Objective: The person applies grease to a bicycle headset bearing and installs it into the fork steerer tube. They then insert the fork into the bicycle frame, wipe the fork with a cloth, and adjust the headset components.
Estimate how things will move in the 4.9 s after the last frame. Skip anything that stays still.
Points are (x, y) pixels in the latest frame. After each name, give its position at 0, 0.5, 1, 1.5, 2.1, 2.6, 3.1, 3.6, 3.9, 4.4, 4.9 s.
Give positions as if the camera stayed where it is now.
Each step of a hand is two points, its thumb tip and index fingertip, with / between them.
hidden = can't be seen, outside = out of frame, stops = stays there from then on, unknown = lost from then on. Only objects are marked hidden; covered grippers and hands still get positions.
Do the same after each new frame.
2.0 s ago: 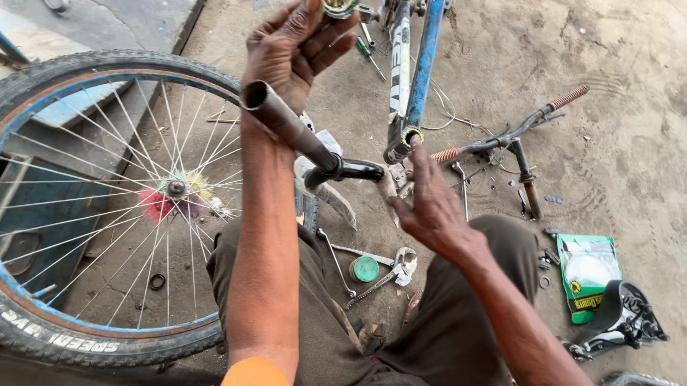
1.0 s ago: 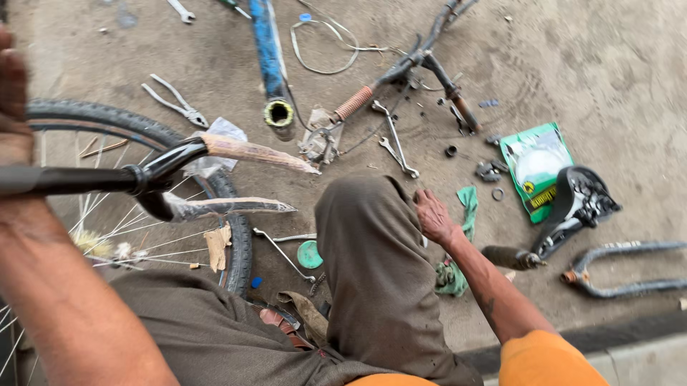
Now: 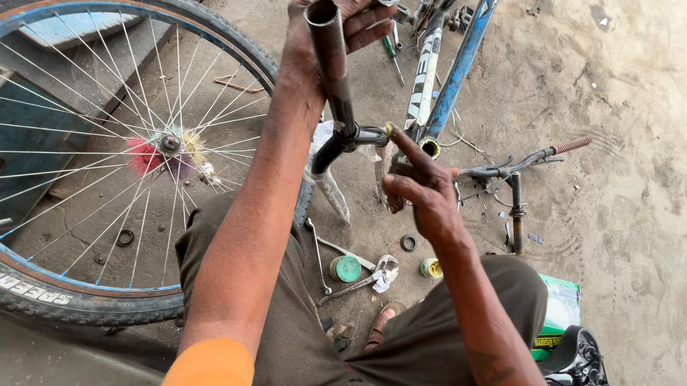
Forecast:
black bicycle fork: (346, 135) (355, 135) (362, 136) (361, 138) (372, 134) (377, 131) (388, 129) (379, 127) (376, 130) (370, 128) (370, 127)
headset bearing ring: hidden hidden hidden hidden hidden hidden (484, 7) (467, 8) (461, 12) (447, 4) (442, 4)
left hand: outside outside outside outside outside outside (448, 20)/(454, 11) (442, 18)/(444, 16) (431, 18)/(439, 13) (422, 13)/(426, 19) (418, 10)/(424, 10)
right hand: (387, 178)/(396, 128) (371, 182)/(375, 129) (380, 177)/(380, 126) (388, 159)/(375, 105) (390, 147)/(372, 120) (382, 175)/(369, 132) (391, 182)/(376, 137) (415, 168)/(384, 137) (406, 176)/(397, 136) (382, 181)/(408, 126) (373, 176)/(383, 115)

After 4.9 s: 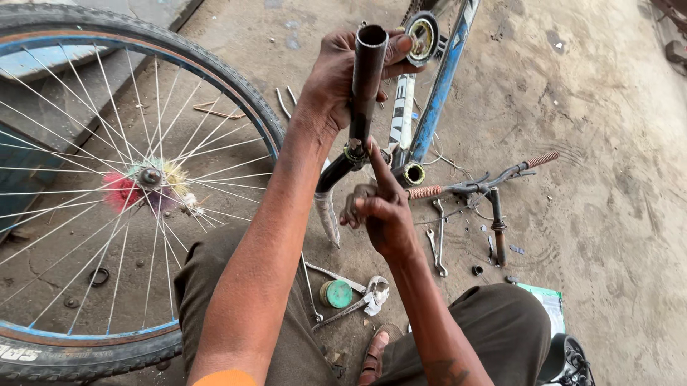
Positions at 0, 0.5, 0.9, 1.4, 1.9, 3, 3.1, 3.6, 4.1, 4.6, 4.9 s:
black bicycle fork: (356, 153) (358, 157) (362, 160) (357, 158) (343, 166) (373, 167) (373, 166) (371, 175) (371, 181) stops
headset bearing ring: (421, 39) (425, 42) (436, 52) (422, 46) (386, 29) outside outside (307, 17) (316, 36) (320, 44) (331, 49)
left hand: (399, 44)/(403, 43) (405, 51)/(412, 45) (415, 54)/(422, 43) (394, 50)/(405, 39) (367, 40)/(373, 28) (292, 10)/outside (291, 15)/outside (297, 41)/(296, 17) (305, 59)/(303, 39) (312, 66)/(309, 44) (323, 79)/(322, 49)
right hand: (362, 201)/(367, 140) (392, 169)/(368, 130) (393, 154)/(373, 138) (384, 170)/(385, 113) (345, 176)/(353, 141) (387, 190)/(393, 152) (387, 192)/(391, 154) (386, 201)/(385, 165) (386, 207)/(384, 172) stops

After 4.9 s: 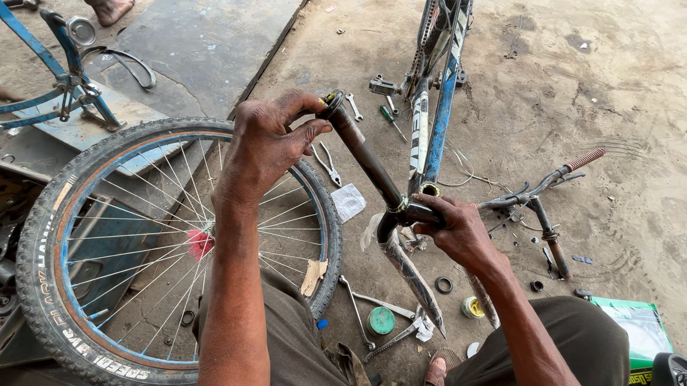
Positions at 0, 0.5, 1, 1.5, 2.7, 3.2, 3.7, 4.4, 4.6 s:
black bicycle fork: (399, 208) (402, 209) (401, 203) (403, 190) (414, 194) (423, 196) stops
headset bearing ring: (332, 104) (358, 113) (401, 197) (406, 182) (417, 188) (425, 190) stops
left hand: (329, 127)/(325, 106) (349, 131)/(345, 117) (379, 167)/(379, 139) (401, 207)/(406, 179) (419, 211)/(419, 178) (426, 219)/(422, 160) (427, 213)/(425, 176) (424, 213)/(420, 180) (431, 211)/(426, 180)
right hand: (416, 231)/(409, 200) (415, 231)/(412, 201) (415, 226)/(416, 196) (410, 217)/(417, 188) (412, 218)/(422, 190) (420, 217)/(429, 195) (418, 220)/(429, 195) (415, 221)/(426, 203) (417, 220)/(428, 202)

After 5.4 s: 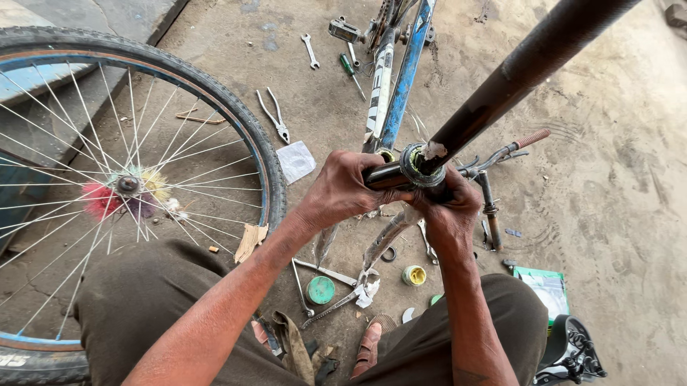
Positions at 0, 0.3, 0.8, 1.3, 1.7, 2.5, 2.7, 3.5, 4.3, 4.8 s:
black bicycle fork: (421, 172) (435, 166) (447, 196) (440, 199) (436, 198) (412, 189) (410, 187) (404, 180) (391, 137) (346, 74)
headset bearing ring: (422, 167) (435, 159) (447, 192) (442, 195) (437, 193) (419, 181) (417, 180) (411, 174) (392, 131) (343, 57)
left hand: (408, 202)/(396, 182) (418, 195)/(402, 180) (428, 219)/(401, 205) (417, 220)/(391, 206) (409, 220)/(390, 207) (387, 209)/(373, 197) (384, 209)/(372, 197) (385, 207)/(372, 194) (380, 167)/(372, 158) (341, 112)/(335, 102)
right hand: (405, 189)/(416, 166) (462, 208)/(495, 136) (458, 230)/(510, 108) (444, 232)/(503, 118) (426, 226)/(503, 134) (386, 198)/(456, 155) (388, 200)/(465, 145) (395, 198)/(479, 136) (421, 178)/(474, 99) (352, 148)/(361, 130)

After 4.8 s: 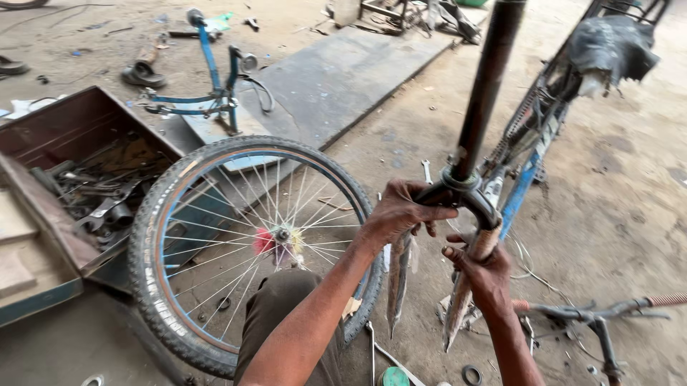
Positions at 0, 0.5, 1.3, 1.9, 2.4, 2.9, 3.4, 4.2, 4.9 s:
black bicycle fork: (459, 191) (446, 174) (438, 207) (434, 199) (488, 210) (475, 235) (498, 213) (536, 177) (482, 186)
headset bearing ring: (459, 178) hidden hidden hidden (495, 195) hidden hidden (548, 157) (487, 170)
olive-brown cloth rag: outside outside outside outside outside outside outside outside (353, 248)
left hand: (451, 216)/(446, 208) (378, 132)/(385, 118) (287, 127)/(315, 112) (323, 143)/(327, 130) (356, 182)/(342, 154) (385, 208)/(374, 187) outside outside (326, 192)/(336, 212)
right hand: (452, 252)/(463, 238) (433, 194)/(445, 182) (446, 218)/(456, 202) (445, 224)/(455, 207) (470, 269)/(481, 254) (461, 264)/(470, 254) unknown

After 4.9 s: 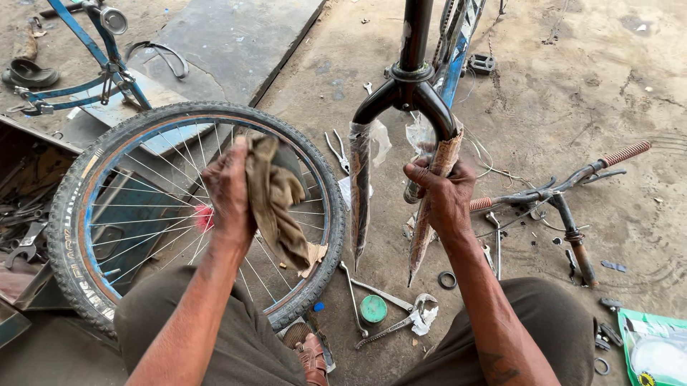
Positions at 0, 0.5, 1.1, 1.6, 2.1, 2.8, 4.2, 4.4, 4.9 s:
black bicycle fork: (410, 91) (388, 113) (385, 90) (329, 106) (322, 70) (398, 127) (435, 149) stops
headset bearing ring: (411, 72) (388, 98) (384, 77) (354, 64) (323, 50) (399, 115) (438, 141) stops
olive-brown cloth rag: (275, 198) (300, 178) (315, 196) (314, 178) (313, 164) (337, 212) (393, 196) (391, 192) (385, 191)
left hand: (239, 147)/(260, 165) (287, 133)/(273, 114) (354, 147)/(350, 138) (316, 106)/(314, 104) (323, 111)/(323, 122) (361, 163)/(357, 165) (406, 174)/(402, 167) (408, 173)/(403, 158) (395, 163)/(384, 150)
right hand: (410, 167)/(420, 151) (393, 180)/(400, 163) (380, 154)/(390, 139) (290, 130)/(305, 107) (308, 136)/(328, 106) (410, 210)/(424, 174) (438, 196)/(445, 185) (437, 197)/(449, 182) (437, 197)/(466, 172)

